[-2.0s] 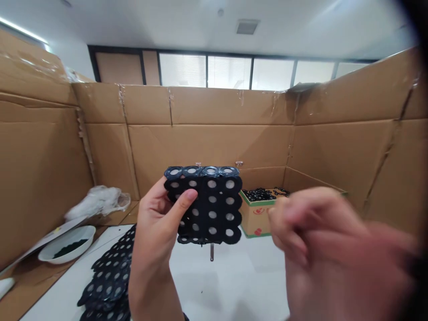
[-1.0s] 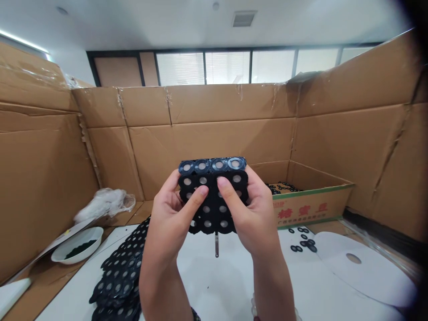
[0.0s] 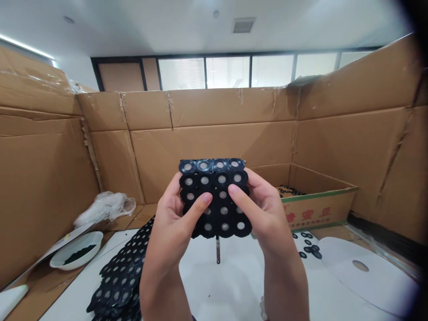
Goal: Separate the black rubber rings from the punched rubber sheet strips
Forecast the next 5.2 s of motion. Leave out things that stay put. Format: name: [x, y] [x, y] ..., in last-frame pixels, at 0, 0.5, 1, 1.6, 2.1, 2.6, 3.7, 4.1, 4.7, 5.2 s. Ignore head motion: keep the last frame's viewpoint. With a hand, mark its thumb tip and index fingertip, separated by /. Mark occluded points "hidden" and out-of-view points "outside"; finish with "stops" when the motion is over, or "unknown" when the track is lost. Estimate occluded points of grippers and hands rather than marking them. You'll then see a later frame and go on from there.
black punched rubber strip: [215, 196] [217, 193] [223, 187] [215, 198] [211, 200] [222, 201] [215, 190] [219, 192] [216, 195] [214, 192]
left hand: [213, 191]/[205, 171] [218, 190]/[208, 167] [205, 180]/[208, 167] [213, 196]/[212, 185] [201, 178]/[208, 175] [219, 191]/[216, 180] [217, 205]/[205, 170] [205, 211]/[204, 189] [208, 210]/[198, 183] [210, 202]/[196, 183]
right hand: [229, 184]/[219, 168] [231, 181]/[227, 160] [234, 177]/[230, 162] [225, 180]/[218, 169] [219, 177]/[214, 182] [233, 189]/[226, 181] [220, 199]/[218, 180] [225, 191]/[221, 181] [217, 203]/[214, 184] [206, 214]/[212, 183]

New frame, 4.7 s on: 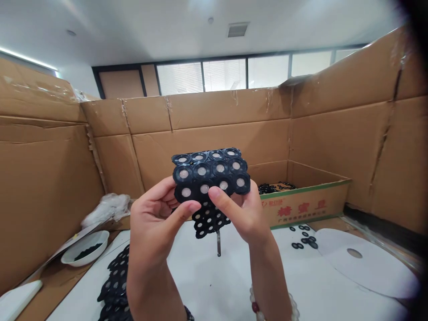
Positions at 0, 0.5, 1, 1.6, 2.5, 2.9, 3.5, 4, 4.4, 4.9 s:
black punched rubber strip: [210, 185] [210, 183] [213, 196] [166, 203] [112, 273] stops
black punched rubber strip: hidden hidden hidden [209, 203] [207, 195] [223, 195] [210, 209] [208, 226] [206, 219] [202, 228]
left hand: [201, 195]/[192, 173] [203, 188]/[190, 173] [196, 179]/[151, 152] [146, 178]/[144, 171] [169, 256]/[170, 211] [212, 180]/[219, 171] [200, 177]/[200, 163] [199, 181]/[198, 165] [196, 183]/[198, 172] [195, 198]/[185, 216]
right hand: [208, 188]/[206, 174] [199, 197]/[204, 172] [213, 171]/[214, 166] [231, 179]/[230, 184] [220, 169]/[211, 175] [214, 183]/[215, 178] [215, 173]/[217, 191] [214, 174]/[214, 189] [212, 177]/[214, 196] [209, 181]/[209, 199]

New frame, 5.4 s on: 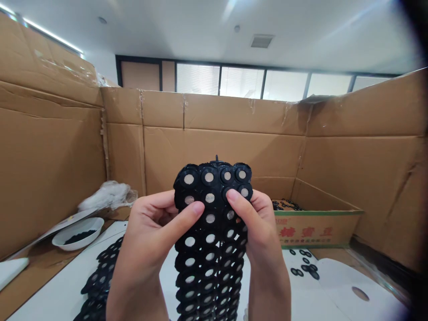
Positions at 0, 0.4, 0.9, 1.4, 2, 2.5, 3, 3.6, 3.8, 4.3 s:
black punched rubber strip: [211, 239] [209, 240] [208, 239] [210, 241] [212, 239] [207, 246] [208, 247] [207, 247] [206, 244] [206, 241]
left hand: [210, 203]/[199, 221] [205, 205]/[191, 228] [202, 206]/[200, 219] [206, 191]/[205, 191] [209, 196]/[210, 204] [204, 196]/[204, 201] [203, 194]/[204, 193] [201, 188]/[205, 184] stops
right hand: [227, 191]/[225, 216] [224, 192]/[215, 208] [222, 190]/[217, 214] [227, 185]/[217, 211] [240, 179]/[233, 206] [236, 184]/[228, 208] [233, 183]/[227, 213] [231, 185]/[223, 210] [232, 184]/[221, 209] [234, 185]/[230, 215]

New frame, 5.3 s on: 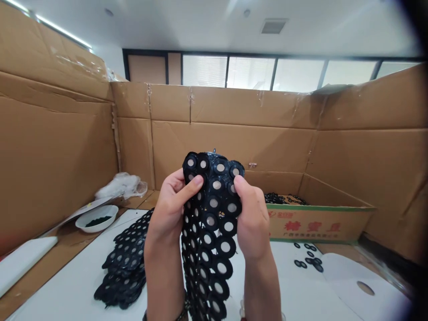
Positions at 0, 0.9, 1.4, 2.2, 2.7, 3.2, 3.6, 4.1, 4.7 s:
black punched rubber strip: [209, 232] [197, 226] [200, 229] [205, 226] [214, 231] [214, 223] [217, 225] [232, 233] [246, 221]
left hand: [207, 174]/[211, 170] [199, 175]/[193, 151] [203, 174]/[201, 158] [209, 173]/[205, 163] [223, 179]/[218, 170] [225, 189]/[220, 198] [226, 197]/[219, 201] [239, 204]/[233, 214] [246, 214]/[243, 209]
right hand: [236, 176]/[229, 201] [230, 178]/[215, 194] [231, 174]/[222, 200] [235, 173]/[228, 205] [249, 173]/[245, 202] [252, 166]/[236, 183] [250, 166]/[239, 185] [253, 170]/[250, 193] [261, 176]/[267, 201]

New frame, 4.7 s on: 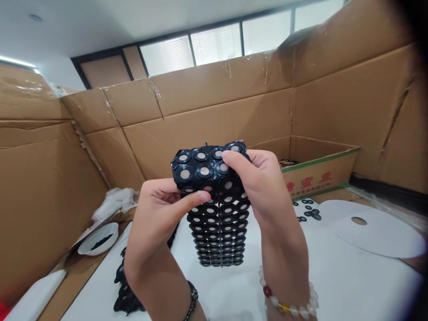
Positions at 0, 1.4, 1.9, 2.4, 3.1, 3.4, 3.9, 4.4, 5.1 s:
black punched rubber strip: [217, 203] [200, 220] [189, 219] [199, 209] [197, 223] [195, 224] [193, 209] [196, 188] [197, 193]
right hand: [223, 152]/[235, 176] [203, 160]/[205, 205] [198, 163]/[193, 210] [212, 155]/[226, 199] [204, 160]/[219, 178] [200, 162]/[215, 181] [200, 152]/[217, 177] [207, 138]/[210, 176] [202, 143]/[211, 176]

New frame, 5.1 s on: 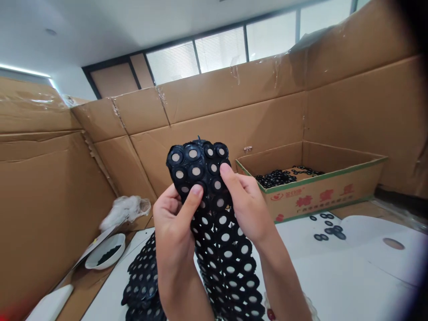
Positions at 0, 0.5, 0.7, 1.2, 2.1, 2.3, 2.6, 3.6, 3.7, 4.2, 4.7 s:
black punched rubber strip: [215, 223] [213, 232] [216, 221] [217, 230] [218, 233] [218, 242] [222, 243] [215, 239] [214, 241] [225, 246] [219, 236]
left hand: [204, 184]/[203, 179] [205, 186]/[204, 189] [209, 192]/[207, 201] [217, 201]/[210, 214] [220, 219]/[212, 226] [221, 224]/[214, 229] [219, 225]/[216, 233] [194, 193]/[197, 201] [195, 195]/[198, 200] [216, 207]/[210, 205] [204, 201]/[201, 193]
right hand: [220, 163]/[229, 199] [217, 168]/[234, 198] [226, 165]/[245, 199] [224, 167]/[237, 196] [224, 168]/[242, 204] [225, 169]/[247, 208] [226, 174]/[252, 215] [226, 185]/[225, 217] [212, 207]/[214, 213] [226, 180]/[224, 193] [213, 199]/[209, 191]

